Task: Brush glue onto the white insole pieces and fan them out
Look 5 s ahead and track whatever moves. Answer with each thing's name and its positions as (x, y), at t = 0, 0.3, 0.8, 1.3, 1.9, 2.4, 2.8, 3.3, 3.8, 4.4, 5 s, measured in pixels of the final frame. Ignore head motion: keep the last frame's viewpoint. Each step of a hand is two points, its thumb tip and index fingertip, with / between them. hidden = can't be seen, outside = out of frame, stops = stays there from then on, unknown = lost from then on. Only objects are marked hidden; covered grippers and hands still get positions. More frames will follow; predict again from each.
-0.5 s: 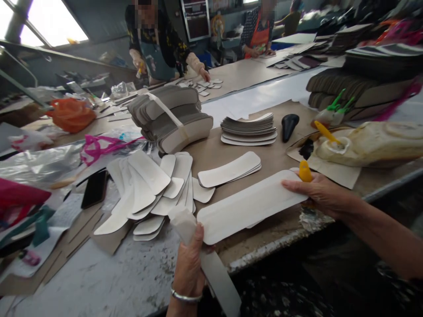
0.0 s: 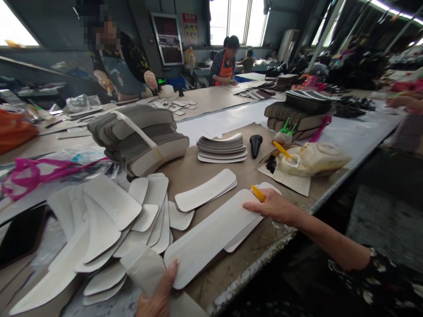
yellow-handled glue brush: (268, 205) (254, 206) (254, 210) (272, 201) (288, 197) (279, 242) (258, 256) (286, 232) (235, 216) (231, 213) (230, 213)
bunch of pale fabric strips: (158, 299) (143, 301) (207, 267) (209, 258) (210, 257) (200, 277) (223, 281) (219, 291) (209, 264) (209, 254) (208, 250)
white insole piece: (213, 236) (197, 233) (154, 215) stops
single pale fabric strip: hidden hidden hidden hidden hidden hidden hidden (270, 239) (254, 225) (251, 224) (250, 223)
right hand: (245, 206)/(256, 207) (235, 186)/(246, 200) (262, 189)/(247, 202) (268, 195)/(267, 202) (280, 196)/(278, 193) (271, 239)/(267, 245) (231, 247)/(238, 251) (263, 212)/(267, 219) (232, 226)/(236, 226) (229, 220)/(231, 221) (230, 220)/(230, 220)

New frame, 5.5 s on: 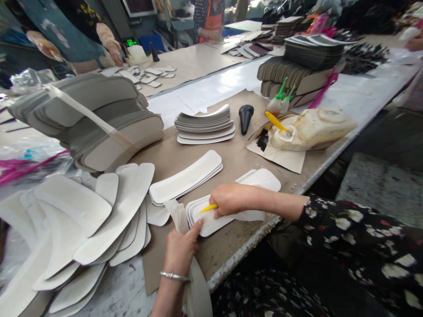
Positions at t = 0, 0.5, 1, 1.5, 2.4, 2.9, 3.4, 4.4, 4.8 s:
yellow-handled glue brush: (213, 207) (272, 178) (273, 172) (294, 180) (286, 205) (287, 217) (276, 223) (259, 213) (254, 210)
bunch of pale fabric strips: (185, 242) (187, 241) (188, 238) (185, 251) (152, 299) (156, 308) (160, 301) (140, 307) (145, 311)
white insole piece: (239, 199) (239, 199) (239, 199) (237, 207) (221, 251) (219, 253) (217, 248) (191, 254) (185, 255)
single pale fabric strip: (238, 212) (232, 206) (232, 206) (236, 208) (219, 242) (222, 241) (223, 238) (200, 245) (196, 245)
left hand: (204, 218)/(195, 235) (205, 218)/(196, 239) (205, 218)/(199, 238) (198, 223)/(191, 228) (174, 270)/(169, 273) (169, 275)/(159, 263) (165, 273)/(160, 251) (158, 277)/(150, 261) (156, 274)/(150, 263)
right hand: (218, 218)/(218, 211) (267, 180)/(270, 179) (266, 178)/(271, 170) (270, 178)/(272, 173) (260, 203)/(275, 208) (259, 207)/(258, 201) (257, 200)/(251, 197) (233, 203)/(235, 204) (228, 208)/(243, 213)

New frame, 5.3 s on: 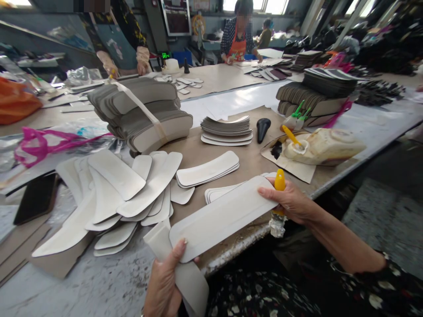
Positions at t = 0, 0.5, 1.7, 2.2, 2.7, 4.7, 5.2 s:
yellow-handled glue brush: (279, 203) (286, 199) (301, 195) (299, 213) (303, 189) (353, 145) (312, 136)
bunch of pale fabric strips: (174, 264) (182, 257) (178, 241) (179, 233) (196, 227) hidden hidden
white insole piece: (225, 217) (235, 213) (231, 213) (227, 221) (236, 203) (124, 176) (124, 176)
single pale fabric strip: (225, 219) (235, 214) (229, 215) (226, 222) (234, 205) hidden hidden
left hand: (187, 239)/(179, 230) (193, 235)/(186, 228) (198, 226)/(189, 225) (199, 224)/(187, 223) (219, 224)/(209, 222) unknown
right hand: (258, 190)/(256, 191) (263, 196)/(263, 196) (276, 191)/(273, 190) (286, 187)/(281, 191) (284, 175)/(276, 179) (362, 126)/(339, 138) (305, 133)/(304, 140)

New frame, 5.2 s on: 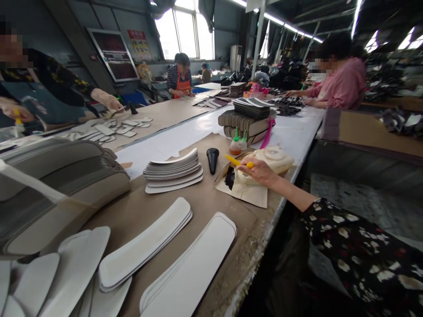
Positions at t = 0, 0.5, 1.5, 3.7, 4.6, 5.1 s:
yellow-handled glue brush: (247, 166) (268, 174) (201, 267) hidden hidden hidden
right hand: (239, 166)/(243, 170) (259, 174)/(261, 180) (191, 270)/(197, 270) unknown

